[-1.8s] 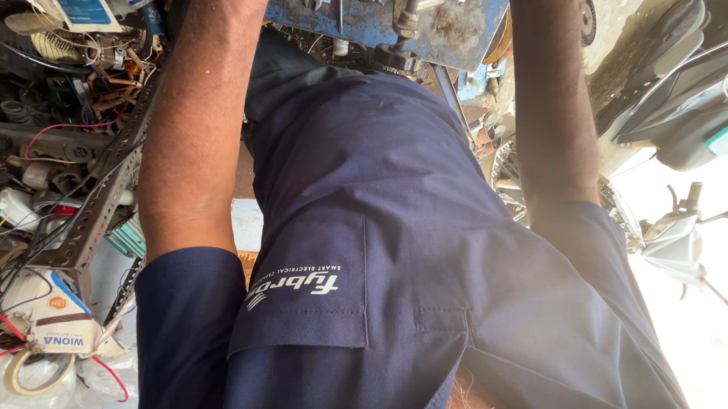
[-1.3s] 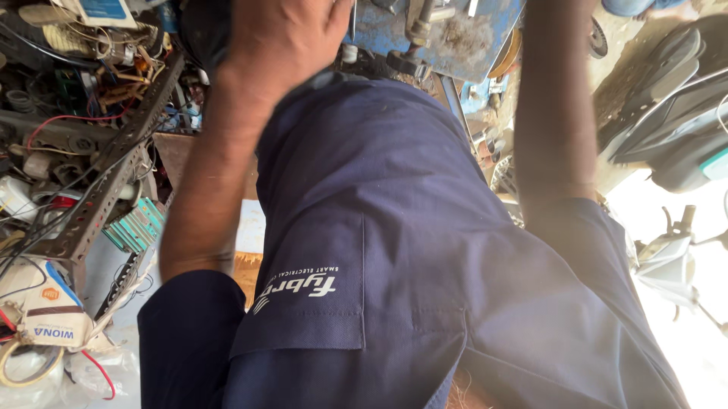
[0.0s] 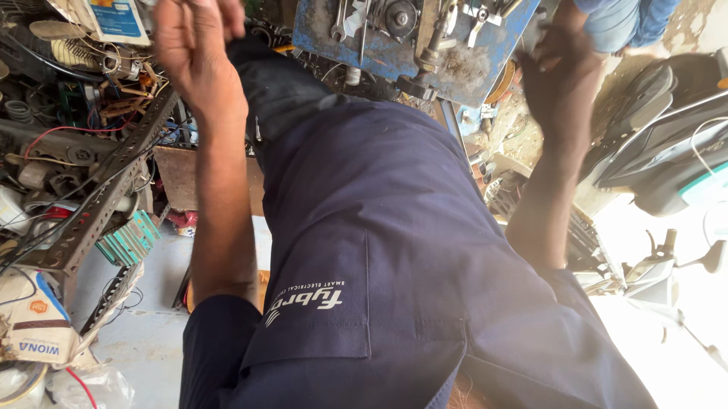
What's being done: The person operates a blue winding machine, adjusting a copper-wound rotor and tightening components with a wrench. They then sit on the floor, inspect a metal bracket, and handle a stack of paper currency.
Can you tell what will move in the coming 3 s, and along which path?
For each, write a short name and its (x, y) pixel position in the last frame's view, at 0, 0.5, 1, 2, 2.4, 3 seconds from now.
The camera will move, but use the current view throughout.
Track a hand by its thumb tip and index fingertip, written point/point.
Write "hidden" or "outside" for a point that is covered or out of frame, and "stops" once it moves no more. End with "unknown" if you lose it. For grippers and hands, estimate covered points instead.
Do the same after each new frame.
left hand: outside/(223, 9) (358, 71)/(355, 56) (276, 73)/(272, 65) (430, 104)/(447, 78) (406, 103)/(398, 94) (268, 145)/(265, 137)
right hand: (520, 53)/(533, 30) outside (418, 39)/(429, 27) outside (533, 65)/(529, 59) (562, 36)/(547, 51)

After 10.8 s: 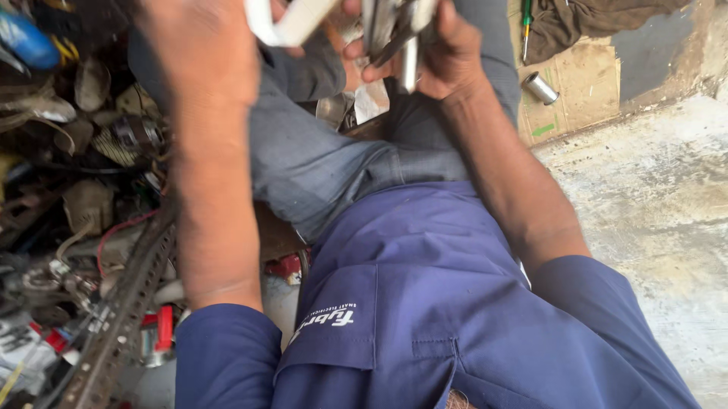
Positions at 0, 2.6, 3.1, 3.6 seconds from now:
metal bracket assembly: (392, 32) (408, 18) (451, 33) (450, 31)
right hand: (457, 10)/(388, 1) outside unknown

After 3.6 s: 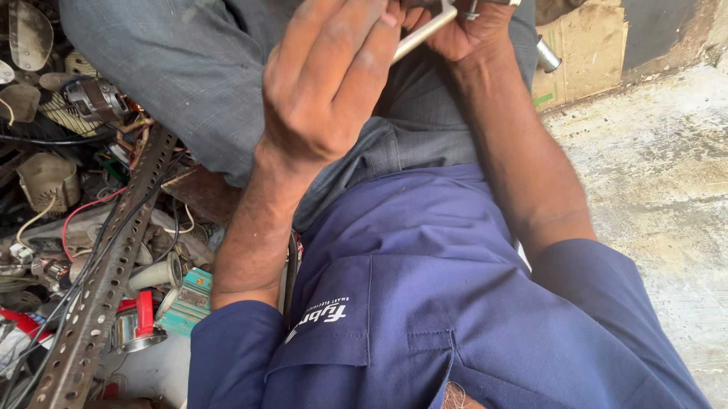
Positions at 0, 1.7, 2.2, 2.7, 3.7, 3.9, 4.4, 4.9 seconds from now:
metal bracket assembly: (449, 11) outside outside outside outside outside (387, 11) outside

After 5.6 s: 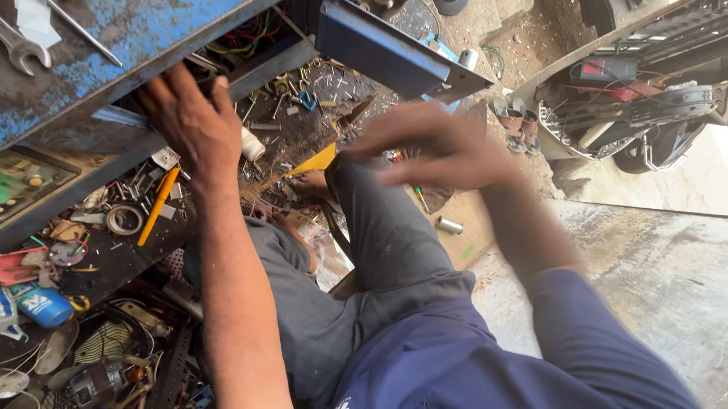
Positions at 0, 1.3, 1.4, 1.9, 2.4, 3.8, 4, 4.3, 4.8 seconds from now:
stack of green banknotes: hidden hidden outside (424, 142) (375, 166) (615, 58) (625, 57) (624, 66) (591, 86)
yellow banknote: hidden hidden hidden (413, 126) (361, 130) (344, 125) (347, 124) (351, 126) (374, 144)
left hand: (223, 76)/(164, 50) (230, 58)/(178, 41) (228, 59)/(179, 44) (341, 151)/(331, 122) (337, 135)/(344, 140) (316, 106)/(332, 117) (319, 107)/(330, 120) (324, 110)/(332, 123) (361, 125)/(351, 131)

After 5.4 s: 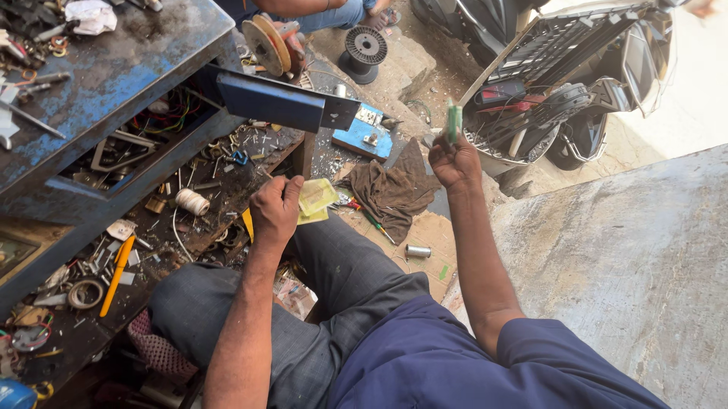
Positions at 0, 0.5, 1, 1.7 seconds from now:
stack of green banknotes: (453, 123) (328, 197) (338, 194) (392, 150)
yellow banknote: (315, 199) (328, 189) (340, 180) hidden
left hand: (301, 179)/(290, 193) (313, 181)/(310, 189) (328, 194)/(323, 189) (271, 168)/(288, 171)
right hand: (457, 129)/(447, 130) (337, 194)/(338, 189) (342, 194)/(338, 183) (395, 149)/(388, 148)

